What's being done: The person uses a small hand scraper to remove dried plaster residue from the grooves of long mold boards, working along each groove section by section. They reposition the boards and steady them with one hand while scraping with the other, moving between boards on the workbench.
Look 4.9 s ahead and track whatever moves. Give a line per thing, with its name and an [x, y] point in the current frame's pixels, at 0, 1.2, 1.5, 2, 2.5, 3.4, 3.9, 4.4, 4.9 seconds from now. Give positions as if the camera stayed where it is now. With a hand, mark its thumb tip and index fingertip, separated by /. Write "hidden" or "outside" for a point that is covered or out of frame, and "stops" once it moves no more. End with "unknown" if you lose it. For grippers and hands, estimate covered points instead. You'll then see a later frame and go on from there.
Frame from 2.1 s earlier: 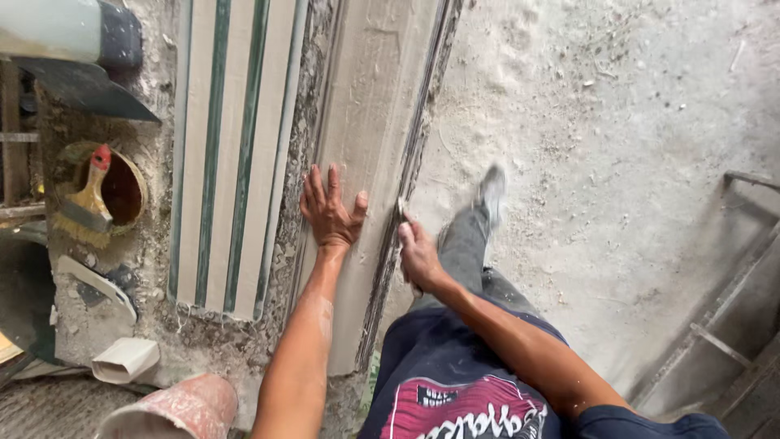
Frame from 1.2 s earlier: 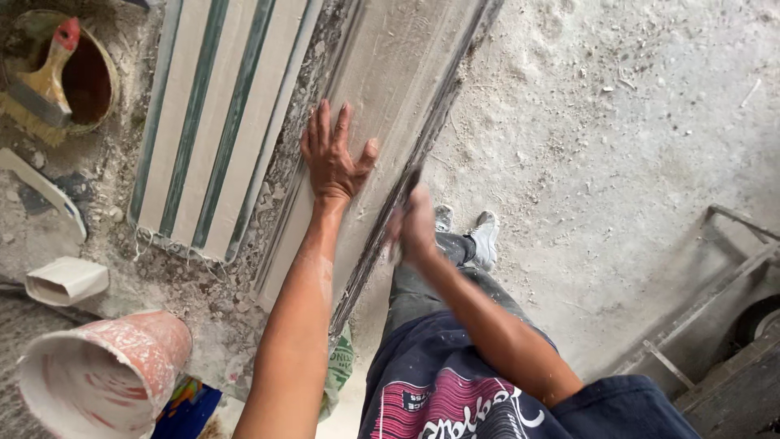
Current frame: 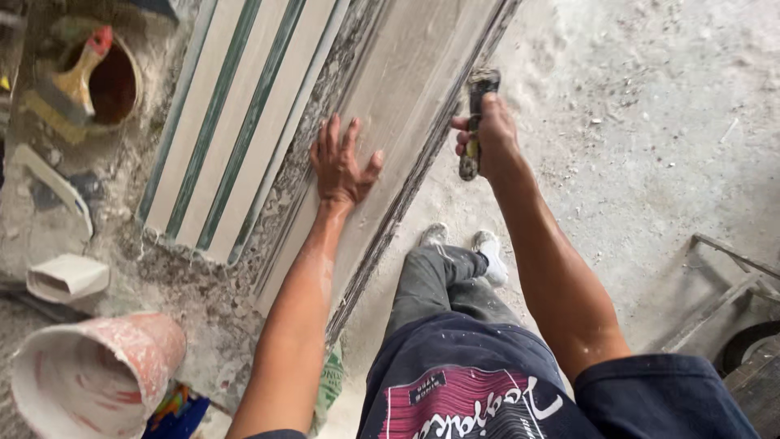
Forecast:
small hand scraper: [477, 116] [492, 79] [518, 16] outside outside outside outside outside outside
long plain plaster-filled mold board: [384, 140] [412, 59] [411, 59] [422, 45] outside outside outside outside outside
left hand: [381, 155]/[354, 119] [417, 100]/[390, 54] [416, 102]/[387, 58] [413, 102]/[385, 58] [407, 107]/[381, 62] outside outside outside outside
right hand: [494, 105]/[480, 108] [493, 29]/[487, 42] outside outside outside outside outside outside outside

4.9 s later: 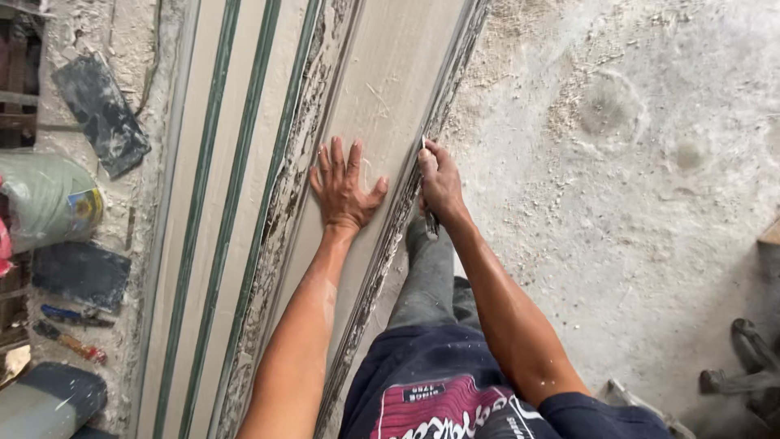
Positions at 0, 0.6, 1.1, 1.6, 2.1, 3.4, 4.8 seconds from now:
small hand scraper: [428, 189] [487, 43] outside outside outside outside outside
long plain plaster-filled mold board: [353, 189] [359, 171] [398, 88] [416, 13] outside outside outside
left hand: [384, 179]/[355, 140] [386, 180]/[357, 142] outside outside outside outside outside
right hand: [426, 147]/[427, 137] outside outside outside outside outside outside

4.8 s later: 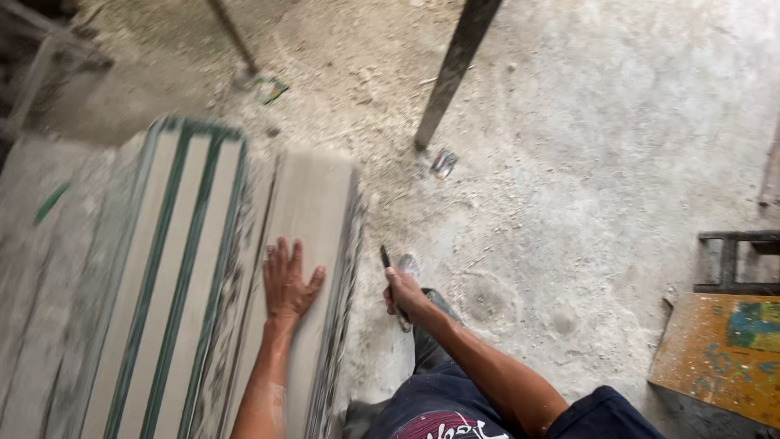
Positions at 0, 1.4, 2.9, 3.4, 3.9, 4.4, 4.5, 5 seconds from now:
small hand scraper: [392, 283] outside [343, 321] [402, 201] [392, 196] [377, 246] [373, 234] [378, 220]
long plain plaster-filled mold board: [302, 287] outside [283, 371] [290, 308] [285, 302] stops
left hand: [324, 265]/[295, 236] outside/[255, 422] [298, 359]/[255, 332] [318, 249]/[283, 225] [316, 262]/[284, 239] [316, 260]/[283, 237] stops
right hand: [385, 262]/[378, 264] outside/[308, 438] [338, 295]/[326, 325] [404, 180]/[400, 182] [390, 190]/[384, 200] [367, 232]/[372, 248] [363, 228]/[366, 244] [367, 204]/[364, 218]

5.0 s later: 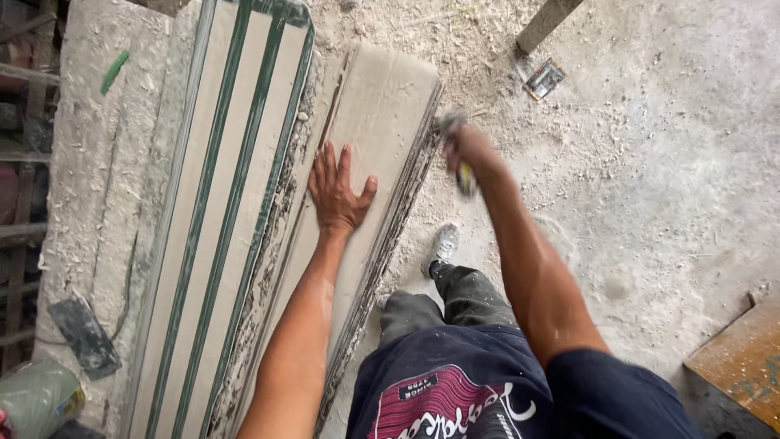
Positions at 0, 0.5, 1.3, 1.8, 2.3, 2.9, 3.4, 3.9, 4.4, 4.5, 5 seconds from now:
small hand scraper: [457, 149] [425, 178] [499, 118] [418, 220] [425, 201] [427, 176] [461, 137] [460, 100] [441, 115] [438, 113] [435, 109]
long plain plaster-filled mold board: [341, 219] [343, 218] [338, 228] [338, 231] [335, 233] [337, 229] [333, 231] [328, 218] [316, 238] [312, 238] [300, 263]
left hand: [376, 178]/[345, 144] [374, 179]/[343, 147] [373, 182]/[342, 150] [375, 181]/[343, 149] [374, 179]/[343, 147] [373, 181]/[342, 148] [371, 192]/[341, 161] [393, 164]/[344, 136] [438, 115]/[361, 103] [433, 114]/[359, 101] [440, 111]/[361, 100]
right hand: [449, 126]/[441, 143] [426, 186]/[435, 150] [499, 110]/[493, 105] [420, 223]/[425, 233] [422, 207]/[415, 196] [424, 165]/[407, 179] [462, 133]/[458, 124] [459, 94]/[453, 78] [444, 118]/[439, 113] stops

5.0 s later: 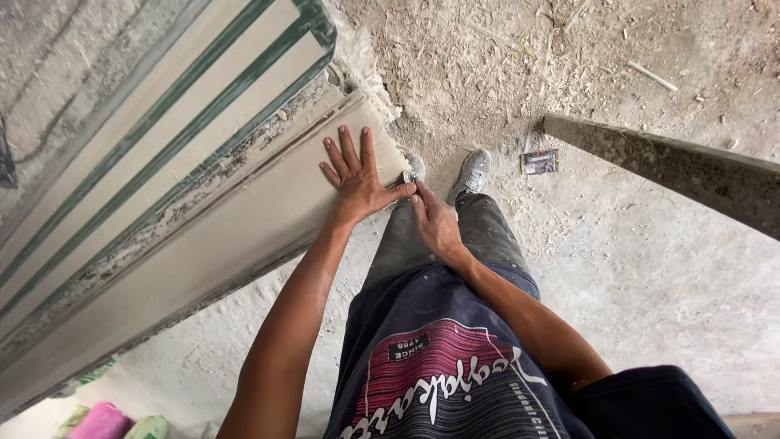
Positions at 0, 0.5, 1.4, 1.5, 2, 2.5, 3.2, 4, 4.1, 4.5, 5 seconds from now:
small hand scraper: [412, 185] [413, 181] [393, 137] [389, 127] [407, 162] [398, 160] [379, 70] [457, 133] [457, 128] [300, 105] [290, 113]
long plain plaster-filled mold board: [219, 250] [218, 248] [214, 240] [211, 245] [224, 241] [223, 241] [213, 241] [218, 250] [212, 248] [203, 243] [203, 240]
left hand: [413, 192]/[362, 130] [412, 187]/[365, 131] [401, 189]/[365, 124] [399, 191]/[364, 126] [393, 195]/[359, 132] [387, 198]/[355, 133] [407, 174]/[375, 119] [277, 190]/[249, 172] [273, 188]/[245, 170] [285, 186]/[246, 167] [282, 190]/[240, 171]
right hand: [415, 201]/[420, 184] [417, 181]/[418, 167] [394, 130]/[396, 131] [393, 126]/[390, 134] [399, 146]/[397, 140] [400, 155]/[397, 150] [371, 68]/[373, 56] [433, 99]/[452, 125] [425, 97]/[450, 111] [313, 106]/[302, 94] [297, 112]/[294, 95]

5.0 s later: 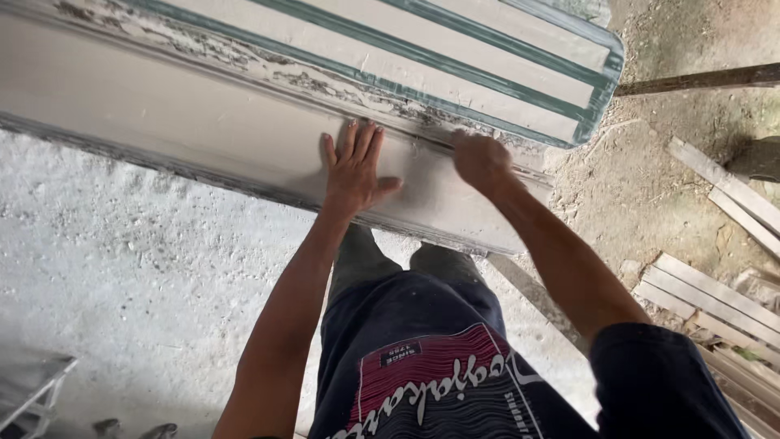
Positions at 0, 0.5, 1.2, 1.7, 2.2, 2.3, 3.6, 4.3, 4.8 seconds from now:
small hand scraper: [453, 138] [630, 218] [430, 108] [500, 134] [665, 215] [674, 214] [433, 97] [350, 64] [228, 18]
long plain plaster-filled mold board: [268, 140] [300, 146] [389, 164] [390, 165] [392, 160] [378, 157] [366, 155] [308, 143] [268, 118]
left hand: [400, 183]/[376, 130] [384, 168]/[364, 116] [407, 158]/[344, 120] [406, 162]/[344, 119] [404, 153]/[341, 114] [402, 150]/[337, 112] [417, 159]/[330, 149] [236, 83]/[108, 82] [272, 114]/[164, 93]
right hand: [466, 148]/[466, 131] [621, 218]/[608, 195] [450, 113]/[427, 109] [497, 139]/[502, 137] [610, 199]/[604, 187] [627, 202]/[620, 187] [440, 100]/[417, 96] [355, 77]/[344, 65] [222, 23]/[209, 15]

